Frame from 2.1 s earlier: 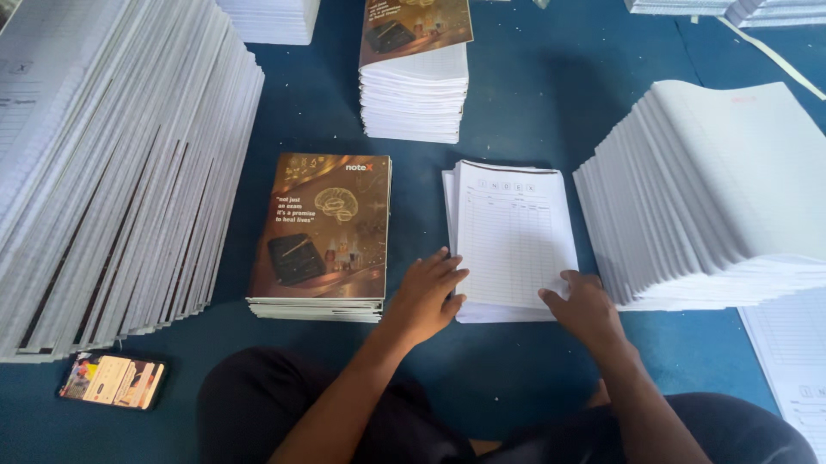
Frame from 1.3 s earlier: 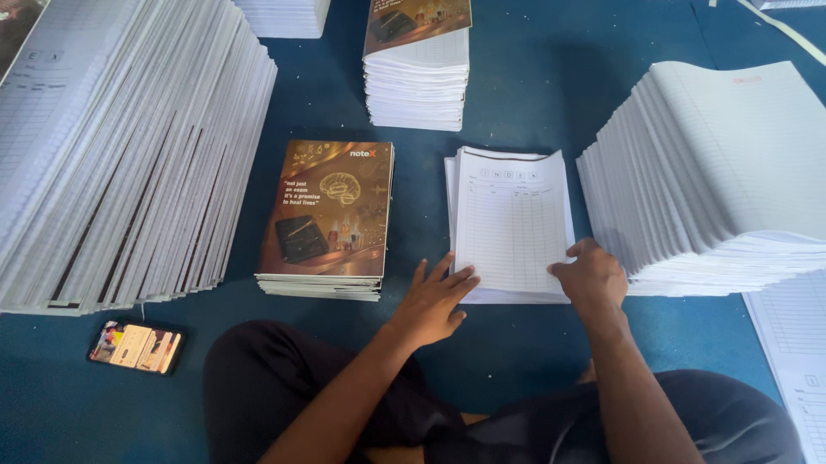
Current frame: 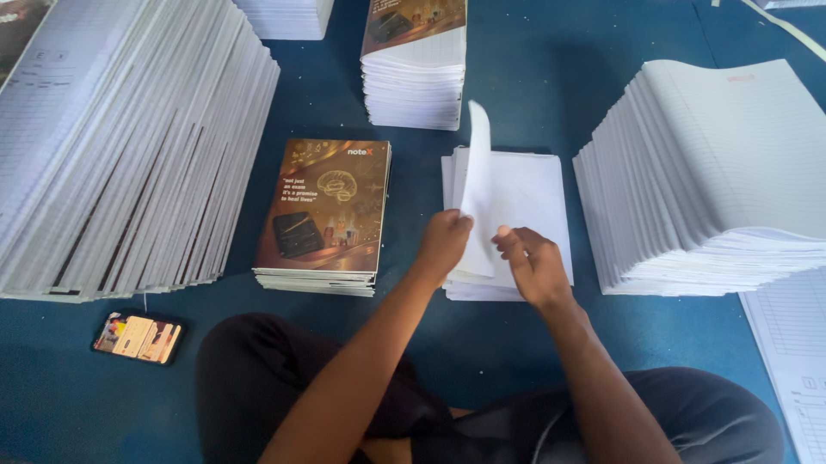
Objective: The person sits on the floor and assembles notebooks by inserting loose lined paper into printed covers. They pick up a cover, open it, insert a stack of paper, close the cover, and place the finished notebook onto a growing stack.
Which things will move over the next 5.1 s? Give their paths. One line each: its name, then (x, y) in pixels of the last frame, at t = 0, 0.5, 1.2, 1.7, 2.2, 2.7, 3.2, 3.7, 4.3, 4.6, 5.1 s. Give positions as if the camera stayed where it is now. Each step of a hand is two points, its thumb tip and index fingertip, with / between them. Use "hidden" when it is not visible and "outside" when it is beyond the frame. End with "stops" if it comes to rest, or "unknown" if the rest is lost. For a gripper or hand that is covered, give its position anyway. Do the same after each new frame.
folded white index sheet: (497, 213) (468, 211) (456, 218) (447, 223) (455, 241) stops
folded bundle of lined paper: (741, 148) (741, 148) (741, 148) (741, 148) (741, 148) (753, 145) (743, 164) (695, 188) (603, 174) (575, 166) (538, 188)
left hand: (471, 217)/(470, 233) (397, 215)/(394, 220) (368, 238)/(347, 216) (357, 232)/(342, 213) (366, 234)/(359, 210) (376, 239)/(368, 209) (558, 225)/(558, 230) (627, 207)/(638, 208) (539, 211)/(547, 199) (496, 211)/(510, 198) (470, 219)/(473, 217)
right hand: (503, 232)/(499, 241) (496, 277)/(512, 242) (506, 285)/(519, 247) (530, 237)/(545, 207) (700, 210)/(744, 186) (714, 223)/(742, 193) (678, 237)/(705, 205) (603, 270)/(624, 246) (656, 215)/(676, 216) (615, 209)/(609, 201) (564, 217)/(576, 199)

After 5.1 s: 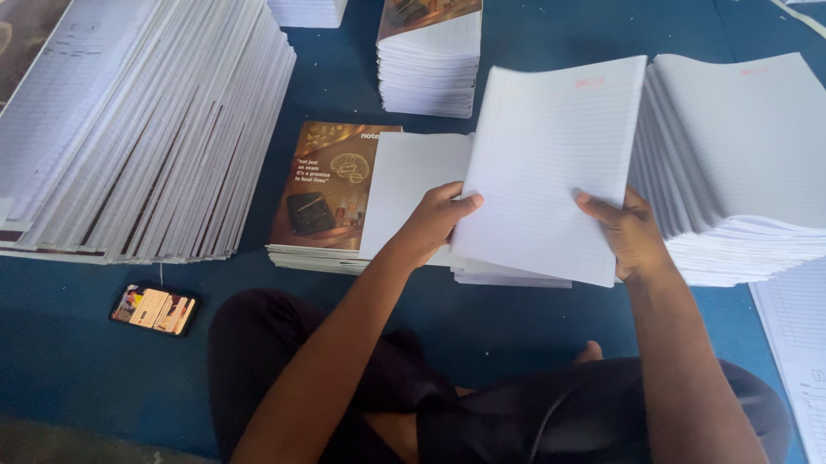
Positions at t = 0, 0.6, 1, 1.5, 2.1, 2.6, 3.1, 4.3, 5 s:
folded white index sheet: (410, 180) (410, 180) (437, 203) (443, 203) (504, 201) (508, 210) (504, 213) (495, 202) (494, 205)
folded bundle of lined paper: (550, 170) (548, 174) (554, 181) (536, 192) (561, 205) (572, 168) (532, 119) (566, 156) (564, 163)
left hand: (481, 199)/(484, 199) (463, 219)/(460, 233) (392, 233)/(355, 209) (418, 210)/(409, 181) (464, 196)/(474, 187) (450, 216)/(447, 209) (447, 209)/(457, 196) (438, 196)/(443, 179) (439, 199)/(456, 199)
right hand: (575, 197)/(587, 182) (572, 199)/(581, 182) (577, 207)/(586, 189) (563, 212)/(573, 193) (553, 221)/(564, 203) (553, 215)/(554, 206) (547, 227)/(547, 208) (541, 230)/(540, 210) (542, 235)/(537, 214)

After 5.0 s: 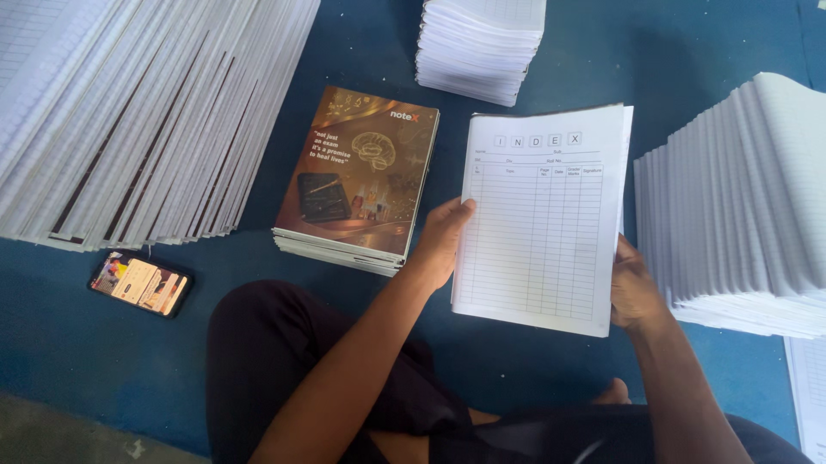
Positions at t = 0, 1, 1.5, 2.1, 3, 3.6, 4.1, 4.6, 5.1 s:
folded white index sheet: (539, 222) (538, 220) (550, 231) (538, 227) (564, 225) (565, 233) (566, 232) (564, 225) (530, 224)
brown noteX notebook cover: (359, 170) (359, 170) (359, 170) (359, 170) (359, 170) (381, 184) (379, 182) (392, 188) (424, 193)
left hand: (474, 201)/(489, 202) (493, 215)/(498, 209) (496, 221)/(508, 217) (489, 220)/(495, 210) (415, 258)/(387, 203) (421, 239)/(418, 233) (415, 213)/(412, 224) (435, 228)/(431, 230) (465, 245)/(458, 239)
right hand: (580, 256)/(576, 231) (576, 245)/(571, 228) (644, 225)/(587, 213) (563, 259)/(557, 241) (583, 246)/(588, 227) (589, 252)/(592, 228) (589, 252)/(597, 228) (584, 248)/(585, 226) (537, 242)/(546, 223)

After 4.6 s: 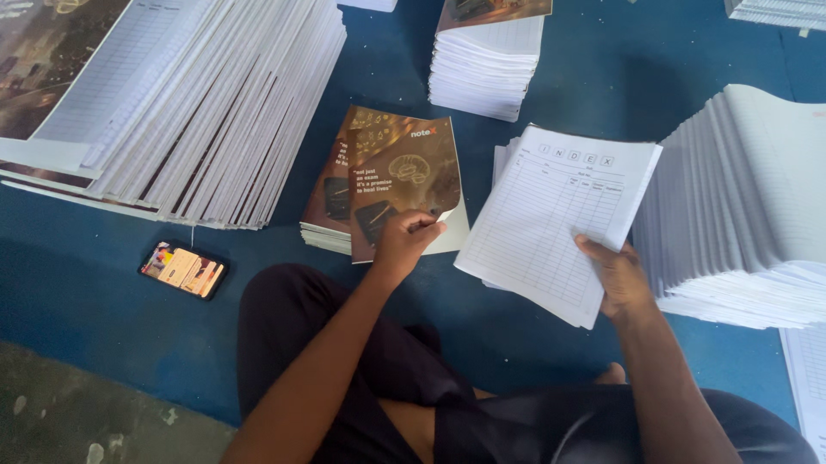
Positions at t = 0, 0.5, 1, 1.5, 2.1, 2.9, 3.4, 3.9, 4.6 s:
folded white index sheet: (559, 222) (528, 222) (516, 259) hidden hidden hidden hidden hidden hidden
brown noteX notebook cover: (405, 188) (433, 190) (473, 195) (505, 204) (496, 213) (500, 216) (503, 217) (507, 215) (505, 210)
left hand: (442, 225)/(439, 227) (469, 238)/(463, 234) (494, 258)/(492, 255) (437, 206)/(443, 202) (432, 200)/(440, 190) (435, 202)/(447, 189) (439, 203)/(452, 194) (441, 205)/(451, 189) (450, 210)/(454, 187)
right hand: (576, 240)/(579, 225) (534, 236)/(543, 222) (524, 234)/(522, 224) (536, 233)/(533, 218) (531, 233)/(528, 223) (532, 242)/(531, 232) (539, 245)/(541, 232) (538, 249)/(548, 230) (545, 237)/(545, 228)

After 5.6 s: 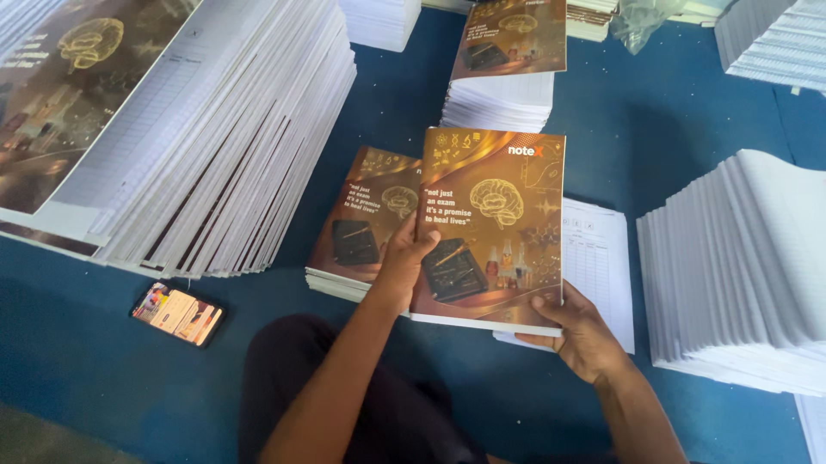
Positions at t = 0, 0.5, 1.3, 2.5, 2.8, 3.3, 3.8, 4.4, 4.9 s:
brown noteX notebook cover: (490, 226) (487, 150) (519, 3) (507, 52) (506, 54) (507, 56) (507, 57) (504, 64) (503, 66)
left hand: (440, 235)/(441, 208) (403, 180)/(417, 167) (406, 189)/(418, 186) (412, 195)/(424, 189) (413, 197)/(424, 192) (447, 137)/(446, 155) (491, 64)/(484, 34) (485, 75)/(477, 51) (487, 73)/(479, 55)
right hand: (535, 296)/(527, 278) (536, 227)/(534, 216) (556, 41)/(552, 39) (532, 101)/(560, 89) (518, 93)/(509, 79) (507, 99)/(507, 85) (509, 102)/(506, 89) (513, 73)/(521, 64) (502, 68)/(528, 49)

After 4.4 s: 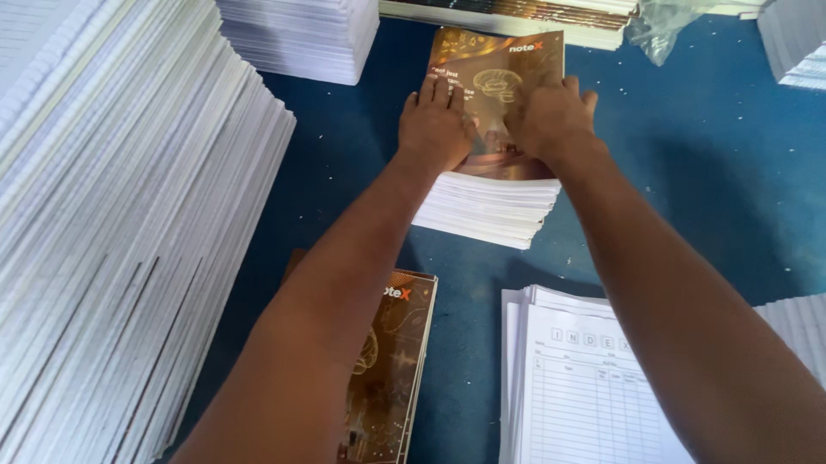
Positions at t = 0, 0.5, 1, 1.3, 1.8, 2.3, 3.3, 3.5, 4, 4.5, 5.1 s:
brown noteX notebook cover: (494, 103) (494, 105) (495, 104) (492, 103) (494, 105) (495, 105) (502, 87) stops
left hand: (469, 119)/(455, 84) (471, 117)/(458, 89) (477, 89)/(465, 57) (475, 92)/(467, 58) (474, 103)/(471, 74) (465, 172)/(471, 157) (478, 330)/(499, 297) (504, 449)/(530, 415) outside/(550, 462) outside/(547, 456) outside/(540, 445)
right hand: (508, 117)/(519, 101) (492, 111)/(526, 79) (494, 113)/(528, 83) (505, 124)/(526, 83) (468, 172)/(497, 133) (476, 174)/(499, 132) (569, 327)/(597, 273) (579, 416)/(603, 364) outside outside outside/(655, 461)

